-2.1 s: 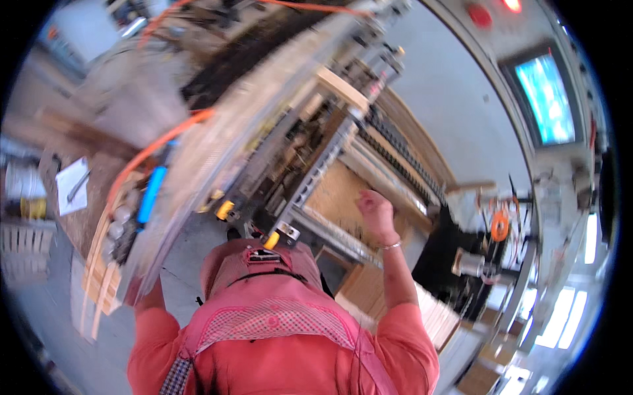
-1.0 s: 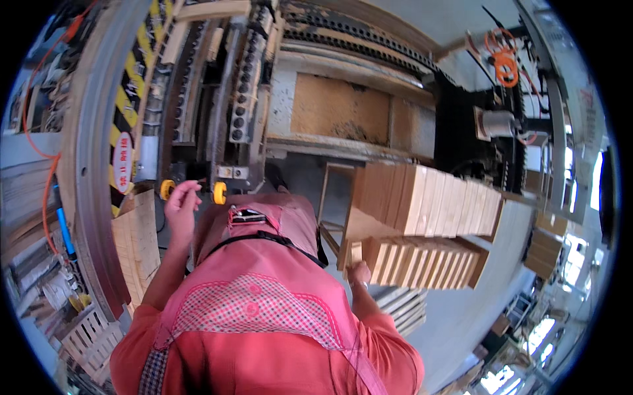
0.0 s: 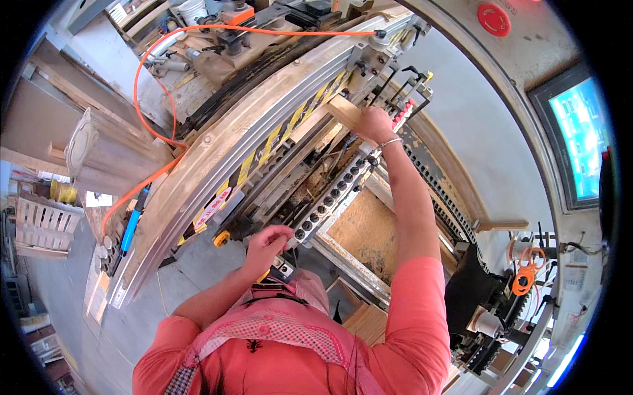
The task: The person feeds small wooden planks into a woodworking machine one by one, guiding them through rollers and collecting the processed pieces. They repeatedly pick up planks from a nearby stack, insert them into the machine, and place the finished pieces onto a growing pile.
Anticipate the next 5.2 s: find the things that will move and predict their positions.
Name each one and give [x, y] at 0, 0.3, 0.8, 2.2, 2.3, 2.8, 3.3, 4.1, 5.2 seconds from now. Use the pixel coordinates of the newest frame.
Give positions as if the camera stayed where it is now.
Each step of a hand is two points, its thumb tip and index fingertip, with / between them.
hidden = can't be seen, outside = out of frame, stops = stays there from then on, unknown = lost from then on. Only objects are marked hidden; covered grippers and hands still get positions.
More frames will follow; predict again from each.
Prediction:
small wooden plank: [346, 118] [341, 163] [288, 223] [287, 229] [287, 228] [288, 229] [288, 229] [288, 229] [294, 232]
small wooden plank: [350, 113] [349, 152] [359, 122] [343, 113] [341, 112] [341, 111] [341, 111] [341, 112] [347, 114]
left hand: [285, 238]/[290, 232] [316, 208]/[318, 193] [295, 224]/[297, 210] [290, 225]/[296, 218] [289, 226]/[295, 218] [290, 224]/[296, 218] [289, 225]/[296, 218] [284, 219]/[296, 220] [304, 227]/[308, 232]
right hand: [357, 129]/[366, 121] [358, 179]/[362, 163] [365, 145]/[374, 135] [342, 125]/[355, 123] [342, 123]/[352, 120] [340, 122]/[351, 121] [341, 123]/[350, 121] [338, 122]/[349, 119] [343, 122]/[357, 118]

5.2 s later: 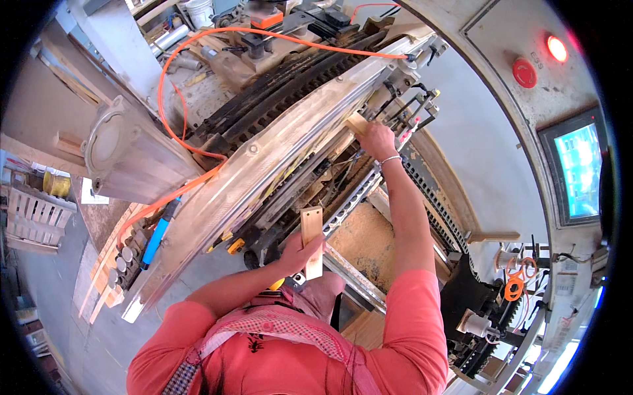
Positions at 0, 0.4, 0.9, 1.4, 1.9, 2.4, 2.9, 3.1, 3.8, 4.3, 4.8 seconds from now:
small wooden plank: [313, 242] [311, 242] [310, 242] [310, 241] [310, 242] [307, 242] [307, 242] [307, 242] [224, 277] [157, 207] [176, 180]
small wooden plank: [361, 127] [363, 127] [363, 127] [363, 128] [363, 125] [367, 122] [368, 122] [367, 121] [365, 127] [377, 141] [377, 141]
left hand: [320, 237]/[322, 242] [319, 238]/[320, 244] [318, 238]/[320, 241] [318, 237]/[320, 241] [317, 237]/[320, 240] [314, 238]/[317, 240] [314, 238]/[317, 240] [313, 236]/[317, 237] [213, 279]/[217, 271] [151, 212]/[151, 204] [169, 183]/[168, 176]
right hand: [357, 135]/[370, 132] [354, 136]/[368, 132] [353, 135]/[367, 132] [354, 136]/[368, 132] [355, 135]/[369, 131] [359, 133]/[371, 130] [360, 133]/[369, 131] [360, 131]/[369, 129] [360, 128]/[376, 125] [374, 189]/[382, 179] [354, 331]/[358, 329]

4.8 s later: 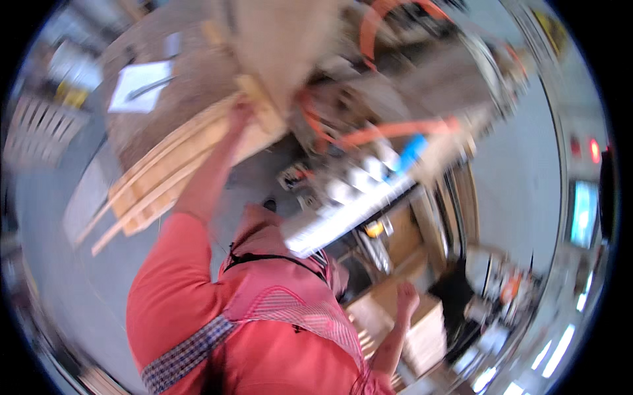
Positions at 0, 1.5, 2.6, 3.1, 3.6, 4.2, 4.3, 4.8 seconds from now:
small wooden plank: [471, 135] [471, 135] [471, 135] [471, 135] [471, 135] [445, 188] [442, 189] [424, 192]
small wooden plank: hidden [414, 331] [415, 327] [475, 189] [448, 112] [445, 176] [452, 171] [450, 117]
left hand: [250, 103]/[247, 97] [316, 236]/[317, 223] [406, 211]/[408, 207] [422, 216]/[423, 212] [405, 211]/[406, 206] [435, 189]/[434, 175] [433, 188]/[434, 176] [411, 188]/[412, 191]
right hand: [400, 287]/[402, 286] [403, 339]/[409, 340] [408, 334]/[416, 339] [472, 208]/[481, 202] [450, 128]/[454, 124] [450, 197]/[452, 185] [454, 190]/[457, 180] [449, 130]/[455, 128]

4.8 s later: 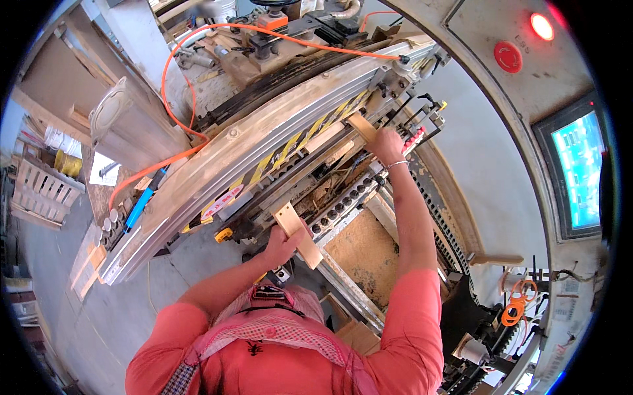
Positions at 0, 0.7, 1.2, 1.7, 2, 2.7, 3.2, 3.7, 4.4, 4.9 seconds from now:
left hand: [302, 231]/[306, 234] [299, 231]/[304, 233] [303, 232]/[308, 235] [301, 231]/[307, 234] [301, 231]/[307, 234] [302, 231]/[307, 234] [305, 232]/[308, 234] [316, 233]/[317, 234] [312, 233]/[313, 235] [309, 232]/[311, 234]
right hand: [369, 148]/[378, 143] [364, 144]/[378, 143] [363, 140]/[377, 139] [359, 137]/[372, 135] [360, 135]/[372, 134] [356, 135]/[370, 135] [357, 135]/[372, 133] stops

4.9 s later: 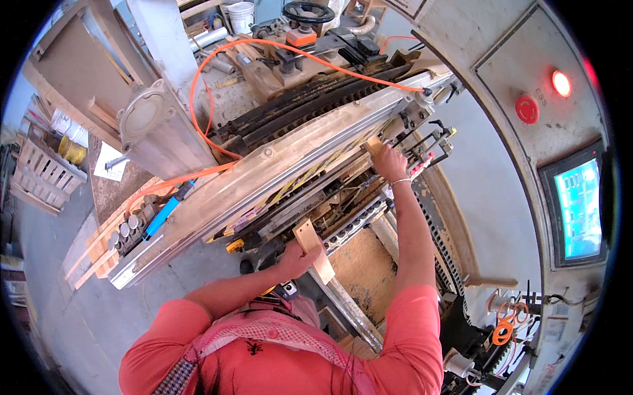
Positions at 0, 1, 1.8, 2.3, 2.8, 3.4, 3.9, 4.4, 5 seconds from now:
small wooden plank: [314, 251] [313, 253] [312, 251] [311, 252] [311, 252] [311, 251] [242, 267] [169, 205] [188, 171]
small wooden plank: [378, 150] [378, 149] [374, 151] [374, 151] [374, 150] [371, 150] [373, 154] [373, 180] [373, 180]
left hand: [319, 249]/[320, 250] [318, 249]/[320, 251] [315, 248]/[318, 252] [314, 250]/[318, 252] [314, 250]/[318, 252] [315, 248]/[319, 247] [243, 271]/[246, 267] [162, 205]/[164, 201] [181, 170]/[181, 163]
right hand: [372, 157]/[387, 153] [374, 159]/[387, 152] [368, 160]/[378, 155] [374, 161]/[375, 160] [372, 160]/[375, 158] [369, 157]/[372, 157] [372, 159]/[381, 153] [375, 198]/[389, 187] [364, 316]/[367, 314]

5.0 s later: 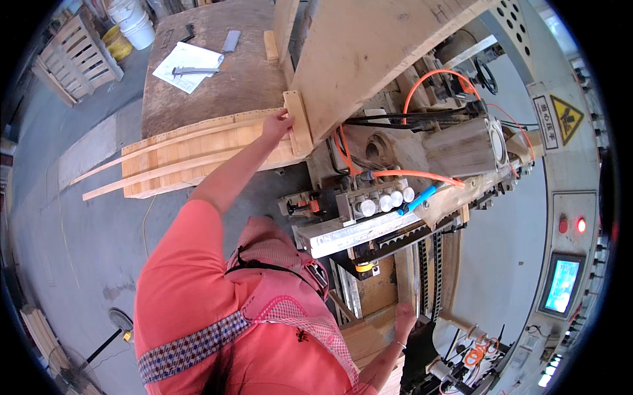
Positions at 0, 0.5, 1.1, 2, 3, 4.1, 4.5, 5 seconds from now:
small wooden plank: [465, 214] [465, 214] [465, 214] [465, 214] [465, 214] [465, 214] [472, 209] [442, 242]
small wooden plank: hidden hidden hidden hidden [385, 371] [459, 188] [460, 200] [443, 233]
left hand: [293, 118]/[290, 109] [288, 112]/[280, 100] [292, 103]/[286, 97] [298, 94]/[287, 104] [337, 228]/[340, 226] [388, 254]/[391, 252] [396, 248]/[399, 240] [423, 243]/[427, 233]
right hand: [400, 307]/[402, 306] [349, 293]/[348, 291] [289, 181]/[295, 179] [291, 168]/[296, 168] [378, 373]/[384, 377] [457, 200]/[463, 200] [458, 216]/[463, 213] [439, 252]/[443, 239]

